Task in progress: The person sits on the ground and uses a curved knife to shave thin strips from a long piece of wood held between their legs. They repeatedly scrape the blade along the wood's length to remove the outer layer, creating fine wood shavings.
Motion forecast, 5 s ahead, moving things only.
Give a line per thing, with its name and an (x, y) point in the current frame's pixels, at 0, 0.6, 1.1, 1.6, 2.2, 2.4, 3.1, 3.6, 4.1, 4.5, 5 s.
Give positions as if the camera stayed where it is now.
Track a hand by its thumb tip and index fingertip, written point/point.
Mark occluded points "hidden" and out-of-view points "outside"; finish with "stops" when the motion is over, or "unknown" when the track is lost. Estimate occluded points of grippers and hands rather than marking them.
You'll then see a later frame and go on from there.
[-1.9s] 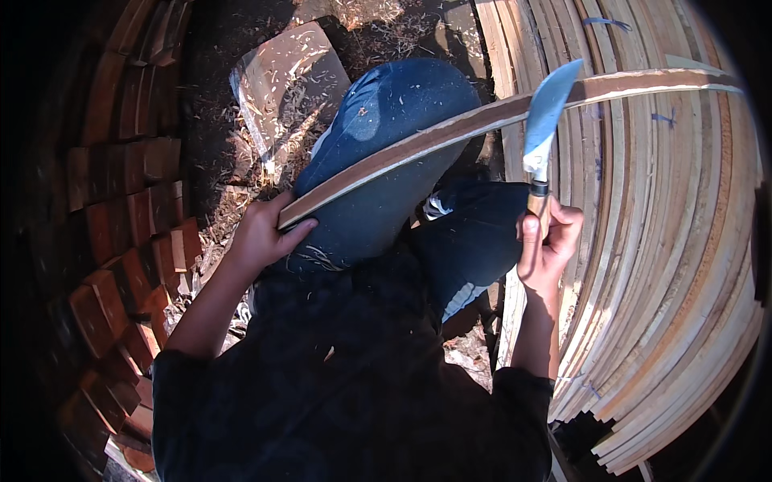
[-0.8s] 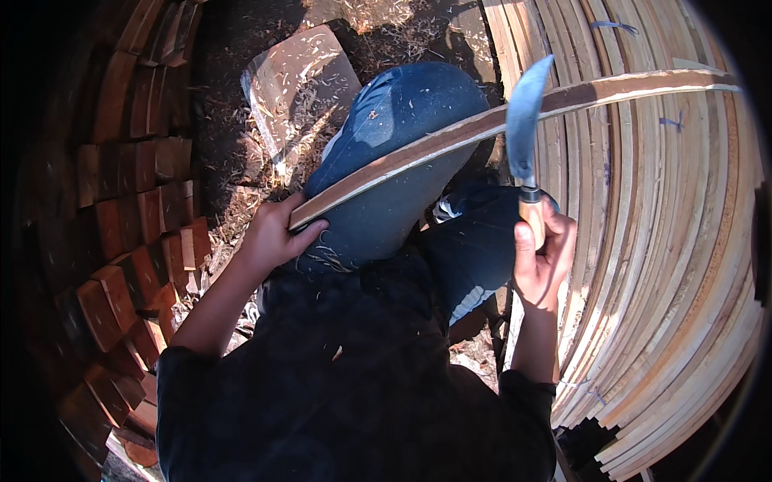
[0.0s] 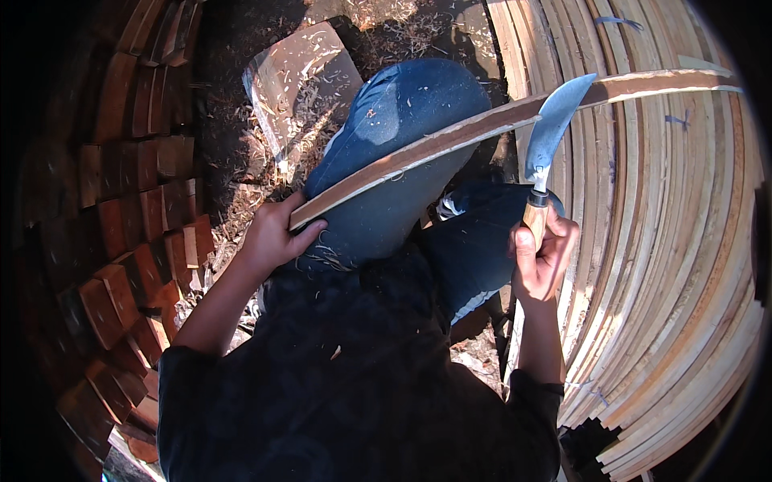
curved knife with wooden handle: (540, 157) (490, 165) (521, 158) (422, 203) (593, 175) (508, 171) (671, 206) (417, 203) (523, 192) (619, 212) (455, 199)
long wooden strip with brown bark: (501, 119) (502, 118) (497, 120) (502, 120) (500, 126) (504, 129) (501, 127) (497, 131) (502, 150) (509, 152) (509, 143)
right hand: (519, 233)/(541, 209) (524, 237)/(535, 216) (532, 236)/(556, 210) (478, 251)/(485, 225) (550, 257)/(569, 232) (518, 249)/(542, 221) (623, 257)/(640, 237) (467, 259)/(479, 228) (492, 270)/(522, 249) (554, 286)/(582, 258) (479, 269)/(496, 239)

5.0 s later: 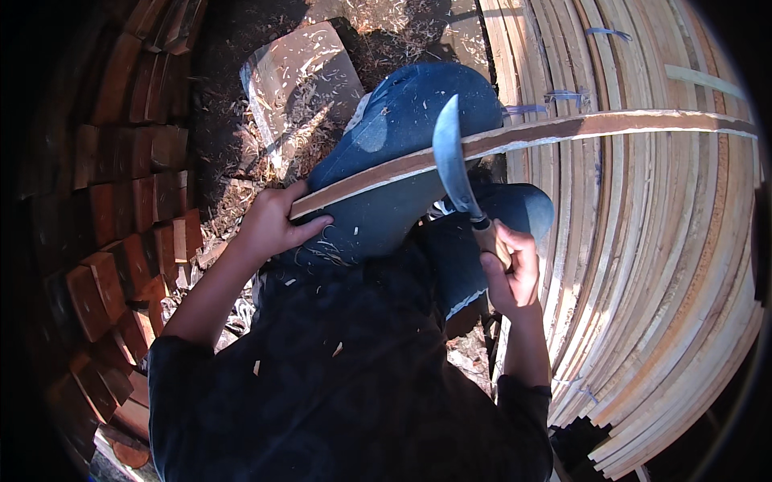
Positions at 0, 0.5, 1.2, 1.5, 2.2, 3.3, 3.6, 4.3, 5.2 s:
curved knife with wooden handle: (458, 187) (491, 186) (557, 174) (486, 182) (590, 189) (441, 207) (476, 198) (394, 232) (606, 211)
right hand: (481, 253)/(498, 224) (493, 255)/(510, 232) (502, 252)/(523, 230) (499, 246)/(514, 227) (524, 250)/(548, 232) (468, 264)/(476, 249) (494, 260)/(514, 238) (447, 264)/(456, 237) (537, 269)/(560, 244)

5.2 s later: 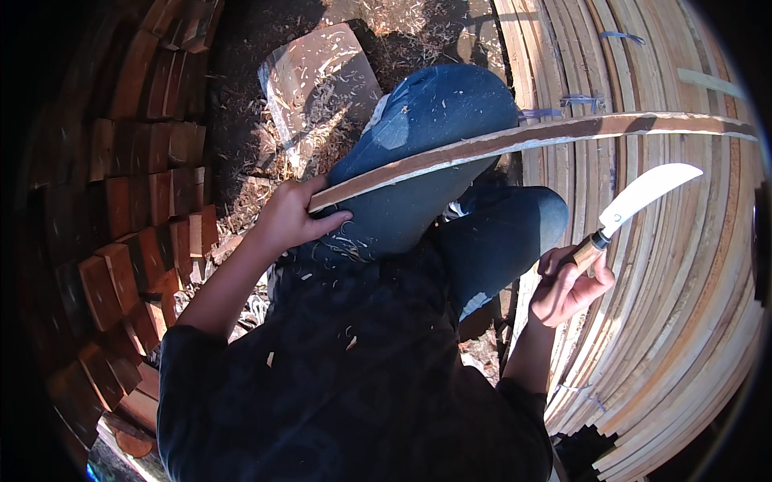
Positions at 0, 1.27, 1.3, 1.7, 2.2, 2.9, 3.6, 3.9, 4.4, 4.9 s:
curved knife with wooden handle: (619, 212) (593, 198) (519, 176) (536, 181) (575, 190) (544, 187) (574, 167) (553, 187) (555, 196) (496, 155)
long wooden strip with brown bark: (519, 137) (525, 140) (525, 138) (517, 144) (531, 144) (534, 138) (532, 133) (533, 134) (545, 115) (513, 120)
left hand: (344, 220)/(325, 196) (341, 220)/(320, 197) (341, 221)/(320, 198) (342, 221)/(323, 199) (343, 220)/(323, 198) (344, 221)/(326, 194) (342, 219)/(324, 193) (342, 216)/(323, 193) (325, 212)/(323, 199) (306, 225)/(305, 212)
right hand: (550, 271)/(573, 246) (532, 262)/(563, 238) (530, 262)/(561, 237) (519, 265)/(542, 241) (541, 262)/(566, 243) (531, 253)/(554, 235) (527, 250)/(546, 226) (533, 248)/(555, 225) (518, 222)/(545, 209) (500, 198)/(516, 203)

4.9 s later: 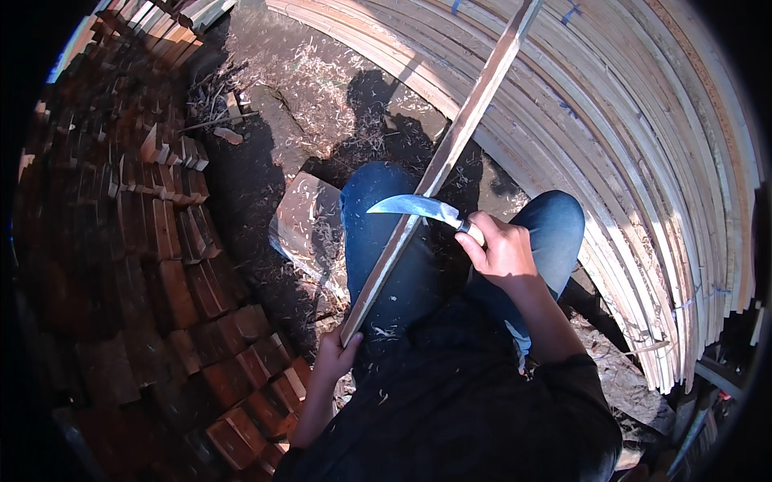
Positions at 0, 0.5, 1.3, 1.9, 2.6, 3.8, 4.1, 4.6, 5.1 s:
curved knife with wooden handle: (432, 208) (451, 181) (441, 143) (562, 128) (583, 91) (420, 177) (427, 172) (422, 156) (445, 144)
long wooden strip with brown bark: (446, 157) (425, 157) (420, 98) (446, 98) (426, 113) (444, 97) (438, 95) (425, 94) (446, 87)
right hand: (456, 235)/(475, 226) (474, 197)/(509, 197) (479, 158)/(506, 162) (554, 145)/(554, 161) (566, 109)/(560, 129) (444, 199)/(450, 191) (444, 191)/(463, 194) (442, 168)/(473, 168) (461, 158)/(487, 167)

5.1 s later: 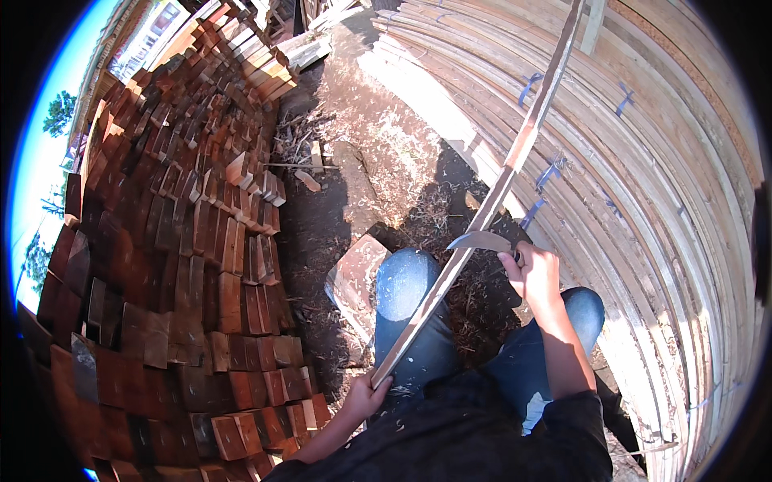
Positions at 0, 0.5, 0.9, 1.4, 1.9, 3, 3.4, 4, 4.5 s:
curved knife with wooden handle: (489, 241) (504, 208) (483, 250) (475, 231) (575, 192) (592, 206) (618, 268) (604, 351) (566, 360)
long wooden strip with brown bark: (503, 184) (495, 186) (490, 191) (474, 200) (487, 211) (506, 217) (503, 229) (528, 255) (505, 273)
left hand: (391, 379)/(386, 376) (392, 378)/(388, 376) (391, 376)/(389, 373) (391, 377)/(390, 376) (390, 379)/(384, 380) (393, 405)/(382, 407) (399, 407)/(392, 405) (409, 407)/(406, 402) (406, 403)/(401, 401)
right hand: (500, 255)/(521, 265) (512, 228)/(531, 235) (492, 259)/(512, 265) (500, 227)/(525, 233) (577, 208)/(582, 223) (609, 221)/(610, 247) (616, 287)/(613, 313) (601, 358)/(588, 382) (562, 374)/(554, 396)

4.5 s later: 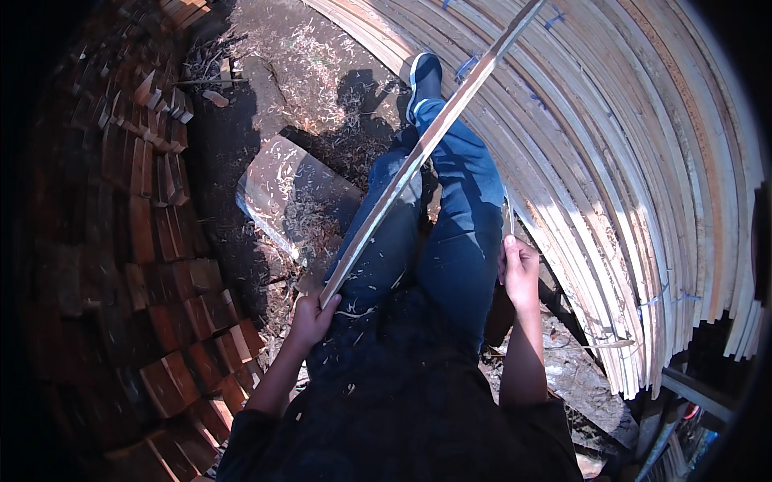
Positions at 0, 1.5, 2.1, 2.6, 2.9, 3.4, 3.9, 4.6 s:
curved knife with wooden handle: (510, 221) (435, 242) (405, 211) (552, 166) (414, 184) (429, 197) (448, 209) (449, 213)
long wooden strip with brown bark: (428, 141) (431, 188) (409, 207) (396, 210) (388, 211) (363, 176) (364, 188) (431, 194)
left hand: (338, 298)/(332, 298) (335, 312)/(325, 315) (328, 310)/(319, 311) (330, 306)/(319, 310) (328, 305)/(312, 302) (354, 210)/(345, 206) (362, 227)/(354, 222) (374, 279)/(362, 271)
right hand: (508, 235)/(504, 264) (439, 258)/(452, 276) (416, 223)/(439, 230) (547, 175)/(551, 202) (426, 198)/(447, 211) (438, 210)/(448, 230) (453, 225)/(457, 246) (451, 231)/(469, 250)

